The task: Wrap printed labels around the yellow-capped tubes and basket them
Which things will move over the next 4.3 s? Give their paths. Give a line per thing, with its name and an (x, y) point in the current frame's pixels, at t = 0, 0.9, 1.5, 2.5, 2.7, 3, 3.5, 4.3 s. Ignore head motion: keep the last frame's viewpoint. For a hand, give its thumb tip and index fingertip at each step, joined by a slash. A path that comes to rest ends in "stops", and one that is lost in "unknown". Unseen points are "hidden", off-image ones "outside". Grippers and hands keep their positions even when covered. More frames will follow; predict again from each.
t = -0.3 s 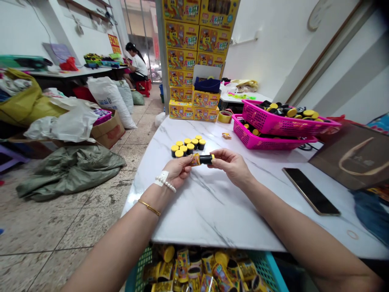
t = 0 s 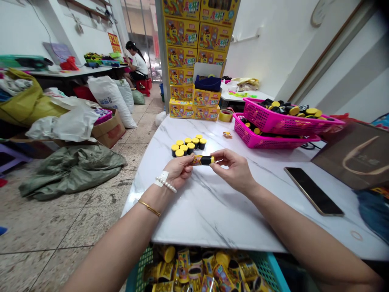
black tube with yellow cap: (207, 161) (208, 167) (204, 165) (207, 164) (205, 166) (207, 170) (207, 170) (206, 175)
yellow printed label sleeve: (196, 160) (199, 165) (200, 163) (205, 164) (203, 166) (205, 169) (206, 170) (204, 173)
left hand: (194, 155)/(195, 157) (211, 166)/(207, 166) (208, 164)/(207, 162) (207, 166)/(207, 163) (210, 166)/(208, 164) (208, 159)/(204, 165) (207, 157)/(207, 171) (209, 158)/(208, 172)
right hand: (212, 164)/(212, 157) (211, 172)/(208, 164) (210, 171)/(207, 162) (209, 167)/(210, 165) (210, 164)/(212, 169) (211, 171)/(206, 161) (212, 172)/(212, 165) (211, 178)/(210, 173)

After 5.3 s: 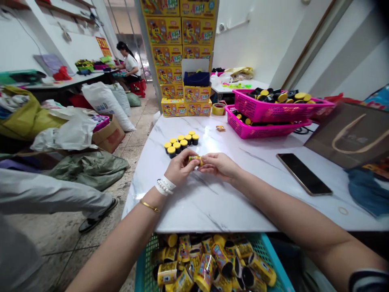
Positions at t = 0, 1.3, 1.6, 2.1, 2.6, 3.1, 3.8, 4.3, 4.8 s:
black tube with yellow cap: (196, 161) (195, 165) (195, 171) (195, 157) (198, 160) (196, 162) (197, 157) stops
yellow printed label sleeve: (194, 160) (195, 164) (194, 169) (194, 157) (196, 159) (194, 161) (196, 157) stops
left hand: (201, 161)/(198, 158) (198, 155)/(195, 165) (200, 160)/(196, 168) (193, 151)/(191, 159) (199, 163)/(199, 154) (197, 153)/(198, 172) (200, 159)/(195, 157) (196, 154)/(195, 159) (199, 161)/(199, 154)
right hand: (199, 158)/(201, 161) (199, 167)/(199, 164) (199, 169)/(197, 170) (197, 163)/(198, 155) (199, 156)/(201, 160) (201, 166)/(200, 161) (200, 162)/(201, 157) (201, 163)/(201, 156) (202, 157)/(201, 157)

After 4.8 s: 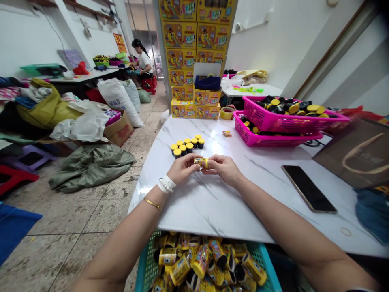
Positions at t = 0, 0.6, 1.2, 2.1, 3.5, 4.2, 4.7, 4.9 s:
yellow printed label sleeve: (201, 162) (200, 169) (205, 155) (200, 157) (199, 164) stops
left hand: (203, 166)/(203, 158) (200, 160)/(202, 165) (205, 164)/(198, 159) (204, 159)/(197, 164) (198, 158)/(191, 162) (198, 158)/(192, 158) (202, 168)/(200, 158) (202, 169)/(200, 159)
right hand: (206, 162)/(205, 161) (206, 171)/(204, 165) (207, 164)/(206, 160) (208, 159)/(208, 158) (201, 168)/(200, 160) stops

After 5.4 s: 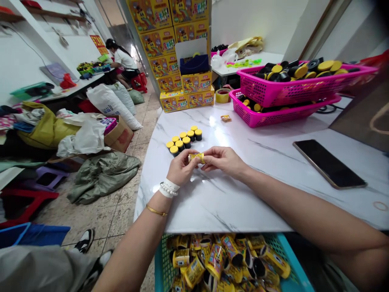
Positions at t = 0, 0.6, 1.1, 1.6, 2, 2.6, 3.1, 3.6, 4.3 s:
black tube with yellow cap: (196, 158) (201, 162) (197, 159) (200, 161) (200, 157) (198, 167) (198, 168) (198, 168) (198, 172)
yellow printed label sleeve: (195, 158) (200, 162) (195, 158) (199, 161) (199, 157) (197, 167) (197, 166) (198, 166) (197, 170)
left hand: (201, 158)/(199, 155) (201, 164)/(204, 156) (199, 157)/(195, 150) (201, 161)/(201, 157) (199, 160)/(196, 152) (199, 155)/(194, 167) (195, 154)/(196, 166) (198, 157)/(200, 168) (199, 156)/(199, 167)
right hand: (199, 159)/(201, 159) (200, 159)/(203, 163) (202, 164)/(201, 160) (201, 157)/(200, 162) (202, 153)/(202, 161) (202, 171)/(204, 167) (204, 172)/(204, 167) (204, 173)/(205, 171) (201, 175)/(199, 173)

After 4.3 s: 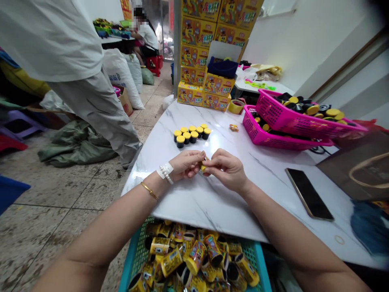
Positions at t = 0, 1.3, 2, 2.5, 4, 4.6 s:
black tube with yellow cap: (204, 166) (237, 260) hidden hidden hidden hidden
yellow printed label sleeve: (204, 164) (236, 258) hidden hidden hidden hidden
black tube with yellow cap: (207, 134) (207, 134) (211, 135) (228, 183) stops
yellow printed label sleeve: hidden hidden hidden hidden (212, 158) (208, 170)
left hand: (210, 152)/(204, 163) (212, 159)/(209, 161) (212, 163)/(204, 168) (214, 165)/(206, 169) (211, 157)/(207, 157) (214, 162)/(208, 166)
right hand: (205, 170)/(204, 167) (250, 274)/(227, 243) (207, 137)/(210, 134) (219, 155)/(219, 152) (217, 157)/(212, 159) (216, 161)/(211, 155)

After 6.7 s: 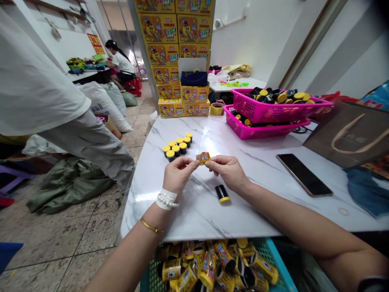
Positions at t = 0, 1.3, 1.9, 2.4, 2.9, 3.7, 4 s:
black tube with yellow cap: (222, 194) (222, 194) (222, 194) (222, 194) (222, 194) (216, 164) (214, 156)
yellow printed label sleeve: (203, 158) (205, 168) (207, 173) (204, 172) (202, 170) (191, 159) (195, 160)
left hand: (201, 161)/(196, 164) (205, 165)/(202, 168) (209, 167)/(203, 174) (205, 166)/(200, 173) (203, 163)/(199, 171) (189, 157)/(188, 158) (193, 159)/(192, 159)
right hand: (204, 163)/(205, 166) (209, 158)/(214, 163) (210, 168)/(208, 170) (216, 165)/(209, 167) (215, 163)/(210, 165) (219, 170)/(209, 154) (217, 161)/(213, 149)

